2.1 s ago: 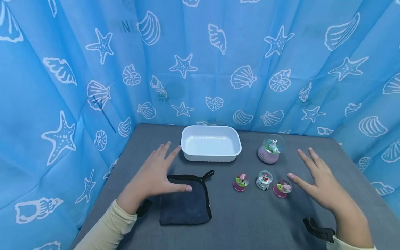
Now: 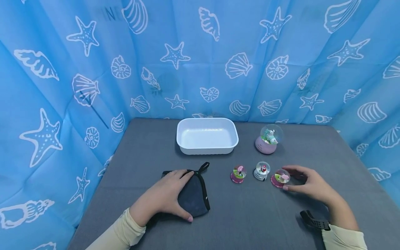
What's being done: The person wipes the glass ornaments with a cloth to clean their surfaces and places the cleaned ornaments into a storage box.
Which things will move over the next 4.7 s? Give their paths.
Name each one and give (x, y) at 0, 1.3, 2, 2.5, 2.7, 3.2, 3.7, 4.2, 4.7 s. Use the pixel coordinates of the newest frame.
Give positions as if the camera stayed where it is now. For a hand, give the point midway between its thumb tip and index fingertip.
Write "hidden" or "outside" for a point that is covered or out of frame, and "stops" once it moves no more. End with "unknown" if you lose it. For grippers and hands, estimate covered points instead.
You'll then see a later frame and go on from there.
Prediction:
small snow globe with pink base: (280, 178) (280, 179) (281, 179) (281, 180) (282, 180) (281, 180) (276, 178) (268, 181) (259, 183)
left hand: (198, 193) (198, 193) (198, 194) (198, 195) (197, 196) (196, 196) (195, 197) (195, 192) (200, 183)
right hand: (287, 177) (283, 180) (283, 180) (284, 181) (285, 182) (284, 181) (279, 180) (270, 183) (263, 184)

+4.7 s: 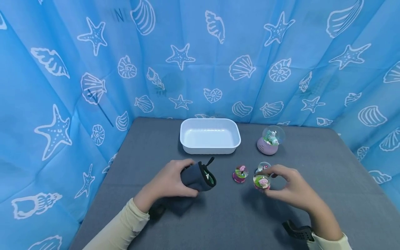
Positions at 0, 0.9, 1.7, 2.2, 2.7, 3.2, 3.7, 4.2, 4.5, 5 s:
dark gray cleaning cloth: (191, 185) (203, 172) (203, 164) (197, 158) (192, 159) (192, 160) (192, 160) (191, 159) (190, 158) (189, 156)
small snow globe with pink base: (261, 182) (241, 173) (224, 158) (212, 148) (207, 150) (208, 152) (207, 154) (206, 152) (206, 150) (204, 149)
left hand: (203, 181) (217, 166) (219, 157) (214, 148) (209, 150) (208, 152) (209, 151) (208, 150) (207, 148) (204, 145)
right hand: (265, 183) (247, 177) (229, 161) (218, 152) (219, 153) (219, 156) (218, 155) (218, 150) stops

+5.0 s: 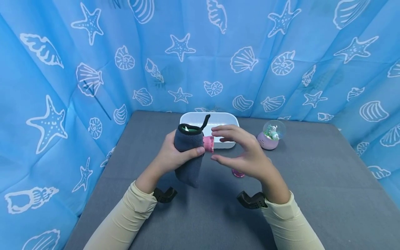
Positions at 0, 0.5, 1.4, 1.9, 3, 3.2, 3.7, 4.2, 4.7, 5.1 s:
small snow globe with pink base: (204, 144) (205, 145) (206, 145) (205, 144) (205, 146) (205, 146) (206, 146) (219, 144) (221, 142) (217, 142)
right hand: (217, 148) (216, 150) (217, 144) (216, 147) (216, 150) (217, 148) (217, 145) (223, 137) (223, 136) (219, 144)

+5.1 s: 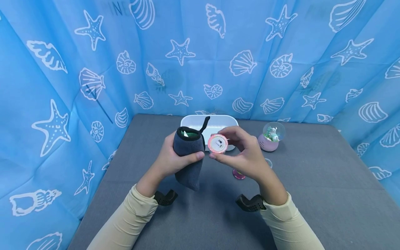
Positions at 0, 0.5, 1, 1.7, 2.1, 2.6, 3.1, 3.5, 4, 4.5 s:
small snow globe with pink base: (217, 144) (219, 145) (215, 144) (214, 146) (211, 148) stops

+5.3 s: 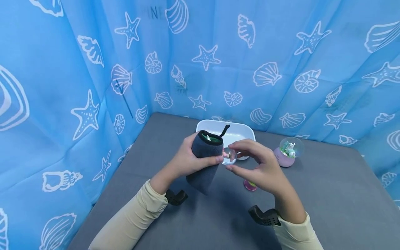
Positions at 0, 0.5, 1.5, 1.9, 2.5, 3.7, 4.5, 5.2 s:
dark gray cleaning cloth: (205, 158) (205, 159) (205, 161) (207, 165) (208, 167) (208, 164) stops

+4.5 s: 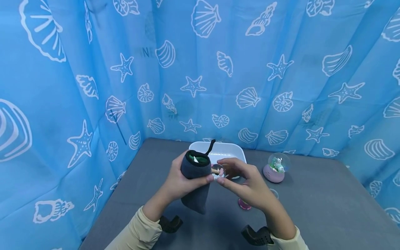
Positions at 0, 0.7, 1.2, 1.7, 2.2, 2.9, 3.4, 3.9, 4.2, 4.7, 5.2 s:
dark gray cleaning cloth: (196, 178) (195, 178) (196, 178) (195, 177) (195, 176) (194, 177) (194, 177) (192, 177) (189, 175) (181, 169) (177, 167)
small snow globe with pink base: (214, 172) (214, 172) (214, 171) (214, 170) (213, 170) (213, 171) (214, 171) (218, 167) (223, 166) (214, 165) (204, 159)
left hand: (212, 167) (212, 167) (212, 167) (211, 165) (210, 164) (211, 166) (211, 167) (209, 166) (205, 163) (197, 156) (192, 154)
right hand: (222, 172) (221, 174) (222, 170) (222, 168) (221, 174) (221, 173) (222, 171) (228, 167) (232, 167) (222, 165) (209, 158)

